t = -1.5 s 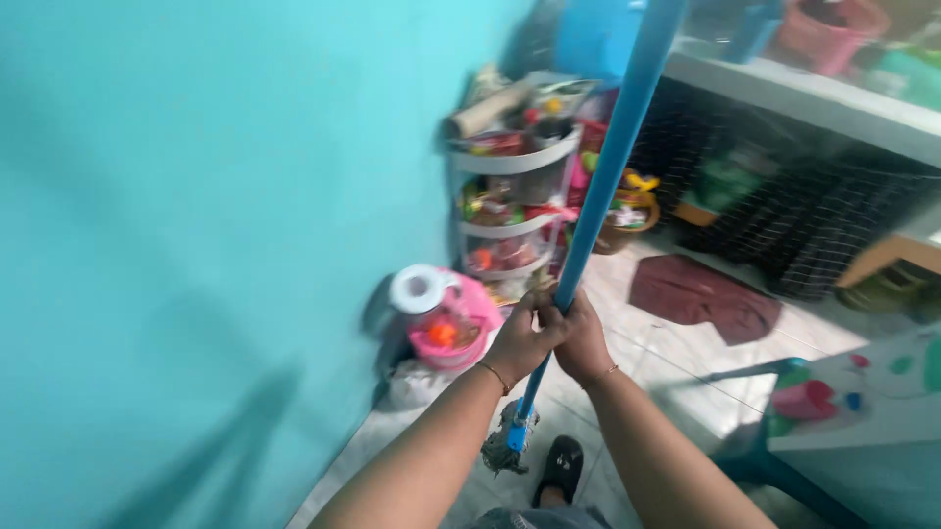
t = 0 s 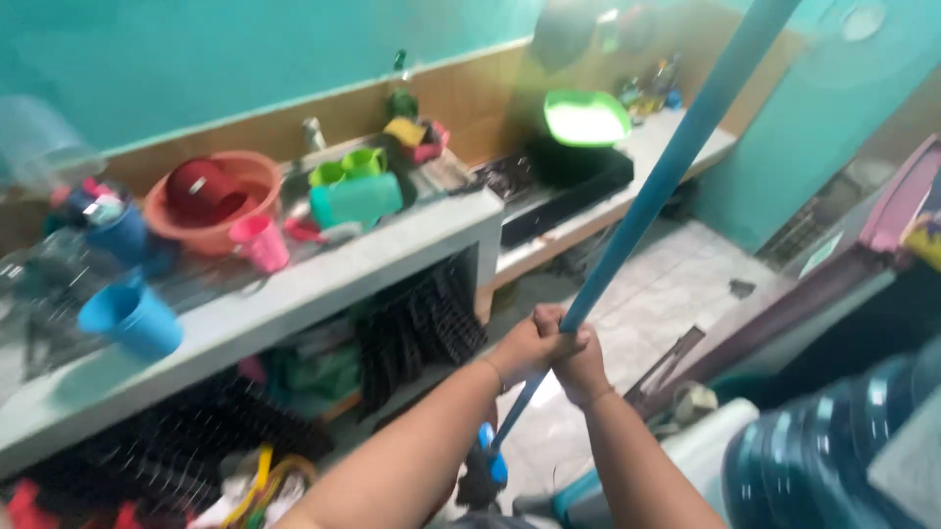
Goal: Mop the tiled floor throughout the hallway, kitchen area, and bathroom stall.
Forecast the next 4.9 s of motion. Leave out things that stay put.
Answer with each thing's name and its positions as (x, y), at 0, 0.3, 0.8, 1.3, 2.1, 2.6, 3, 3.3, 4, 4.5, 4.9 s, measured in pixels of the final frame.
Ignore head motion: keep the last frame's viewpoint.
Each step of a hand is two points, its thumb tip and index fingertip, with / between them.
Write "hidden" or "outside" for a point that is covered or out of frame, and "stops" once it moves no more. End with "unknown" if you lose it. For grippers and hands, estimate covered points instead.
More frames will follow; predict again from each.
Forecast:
blue-handled string mop: (566, 326) (598, 256) (665, 186) (754, 157) (834, 98) (926, 87) outside outside outside outside outside
left hand: (585, 328)/(580, 328) (612, 260)/(608, 261) (669, 188)/(671, 193) (755, 157)/(758, 160) (837, 87)/(838, 96) (901, 81)/(905, 92) outside outside outside outside outside
right hand: (542, 306)/(533, 311) (577, 242)/(567, 255) (644, 179)/(639, 193) (734, 148)/(725, 159) (821, 97)/(817, 103) (916, 79)/(907, 88) outside outside outside outside outside

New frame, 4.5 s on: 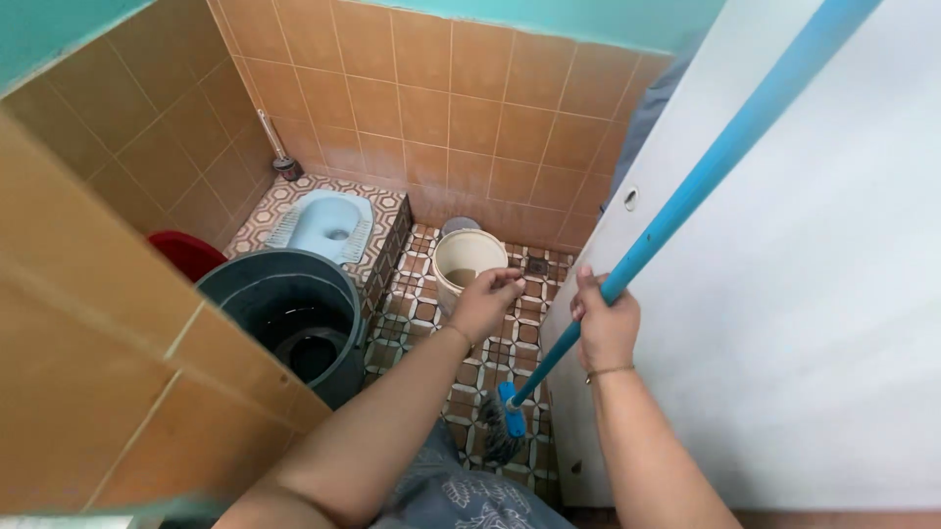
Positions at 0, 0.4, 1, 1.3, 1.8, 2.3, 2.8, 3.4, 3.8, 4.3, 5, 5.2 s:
blue-handled string mop: (610, 289) (591, 153) (496, 176) (487, 163) (498, 83) (497, 136) (486, 131) (494, 84) (471, 176) (452, 199) (443, 263) (447, 273)
left hand: (522, 283)/(519, 276) (541, 205)/(544, 206) (451, 148)/(455, 154) (439, 154)/(435, 160) (451, 156)/(446, 159) (447, 169)/(437, 172) (455, 169)/(448, 170) (458, 173)/(450, 175) (465, 177)/(461, 179) (478, 221)/(471, 222) (451, 258)/(442, 269) (450, 280)/(442, 284)
right hand: (581, 269)/(586, 292) (568, 134)/(575, 156) (496, 146)/(509, 159) (490, 123)/(495, 135) (493, 27)/(501, 38) (490, 92)/(500, 106) (474, 101)/(479, 110) (484, 46)/(489, 52) (462, 166)/(463, 166) (446, 192)/(439, 188) (503, 202)/(494, 213) (501, 202)/(495, 215)

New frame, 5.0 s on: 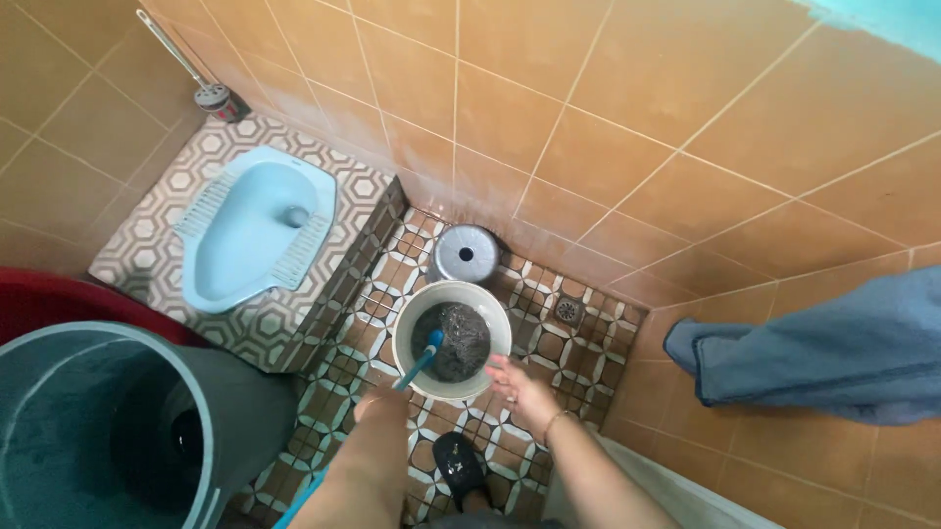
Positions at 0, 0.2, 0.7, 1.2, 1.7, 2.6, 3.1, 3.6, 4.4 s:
blue-handled string mop: (394, 391) (399, 404) (398, 439) (403, 480) (375, 480) (379, 504) (384, 494) (456, 491) (418, 497)
left hand: (408, 389)/(393, 397) (396, 429)/(387, 422) (405, 457)/(396, 455) (377, 448)/(378, 474) (434, 377)/(433, 386) (423, 299)/(468, 333) (402, 320)/(459, 340) (482, 361)/(478, 380) (415, 316)/(482, 312)
right hand: (506, 362)/(490, 358) (501, 364)/(490, 363) (459, 378)/(459, 374) (418, 409)/(419, 413) (446, 390)/(422, 418) (427, 367)/(400, 396) (433, 373)/(443, 329) (455, 283)/(473, 263) (469, 239)/(458, 223)

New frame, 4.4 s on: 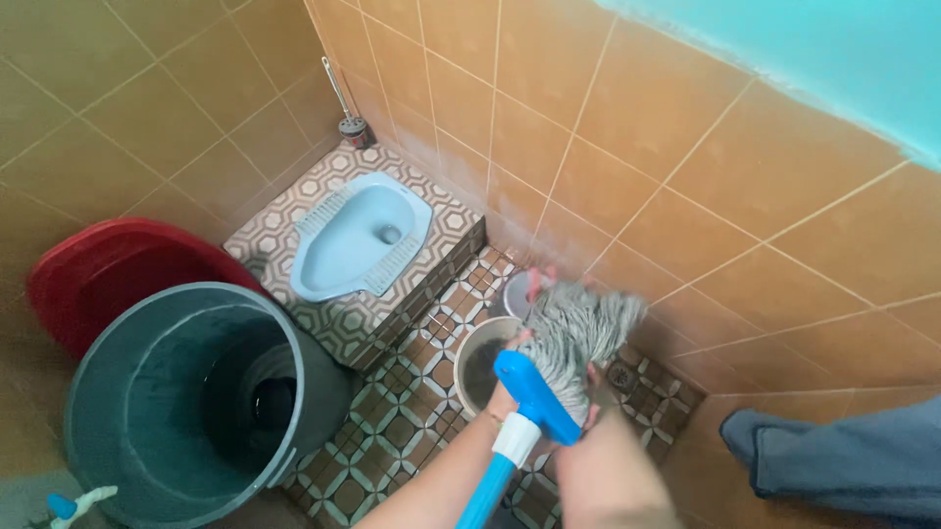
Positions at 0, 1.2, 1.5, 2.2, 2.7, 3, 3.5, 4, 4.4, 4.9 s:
blue-handled string mop: (493, 485) (483, 486) (488, 476) (433, 443) (278, 420) (219, 406) outside outside outside outside
left hand: (519, 331)/(575, 340) (551, 357)/(484, 335) (553, 359)/(479, 333) (476, 367)/(479, 402) (441, 316)/(421, 330) (404, 354)/(394, 358) outside/(293, 503) outside outside unknown
right hand: (573, 279)/(560, 265) (492, 303)/(500, 291) (494, 305)/(500, 295) (513, 229)/(536, 224) (393, 277)/(402, 203) (272, 456)/(198, 339) outside outside outside outside

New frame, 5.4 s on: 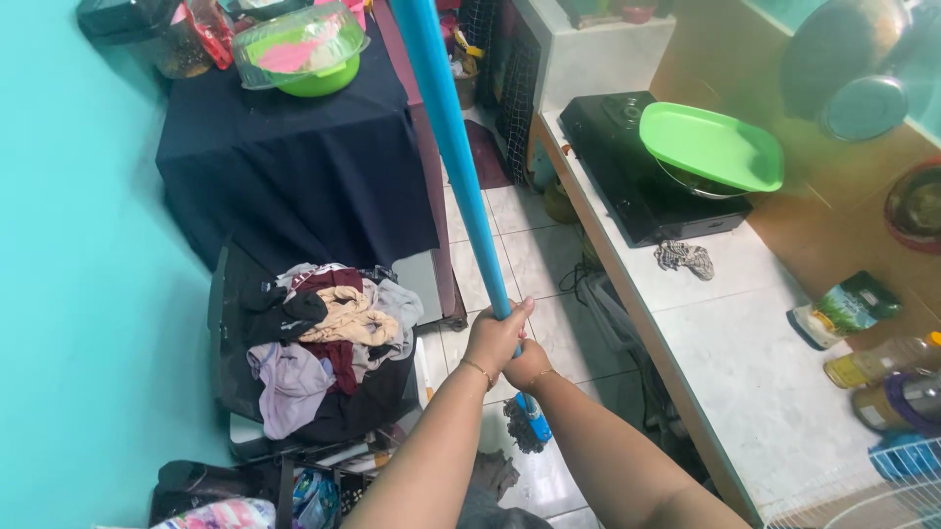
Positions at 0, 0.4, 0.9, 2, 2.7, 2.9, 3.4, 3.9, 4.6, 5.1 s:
blue-handled string mop: (501, 306) (538, 210) (579, 98) outside outside outside outside outside outside outside
left hand: (530, 299)/(523, 326) (559, 202)/(542, 193) (589, 114)/(585, 97) outside outside outside outside outside outside outside
right hand: (493, 352)/(505, 357) (515, 238)/(524, 223) (553, 103)/(553, 107) outside outside outside outside outside outside outside

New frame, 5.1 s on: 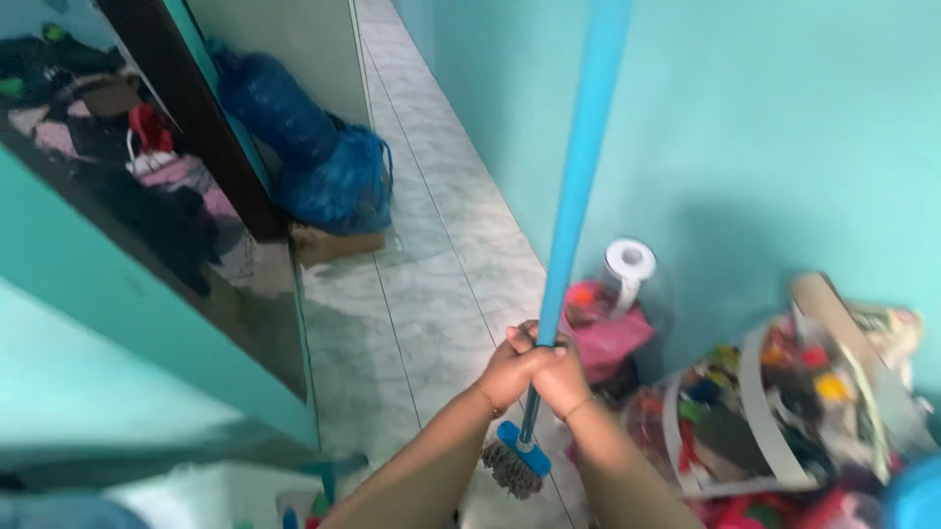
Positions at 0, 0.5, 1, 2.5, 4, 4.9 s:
blue-handled string mop: (547, 338) (514, 174) (494, 63) outside outside outside
left hand: (556, 352)/(557, 339) (519, 179)/(517, 180) (463, 69)/(465, 78) (409, 2)/(407, 8) (455, 21)/(457, 19) (462, 16)/(464, 15)
right hand: (509, 333)/(519, 344) (482, 168)/(486, 182) (477, 56)/(480, 81) outside outside outside

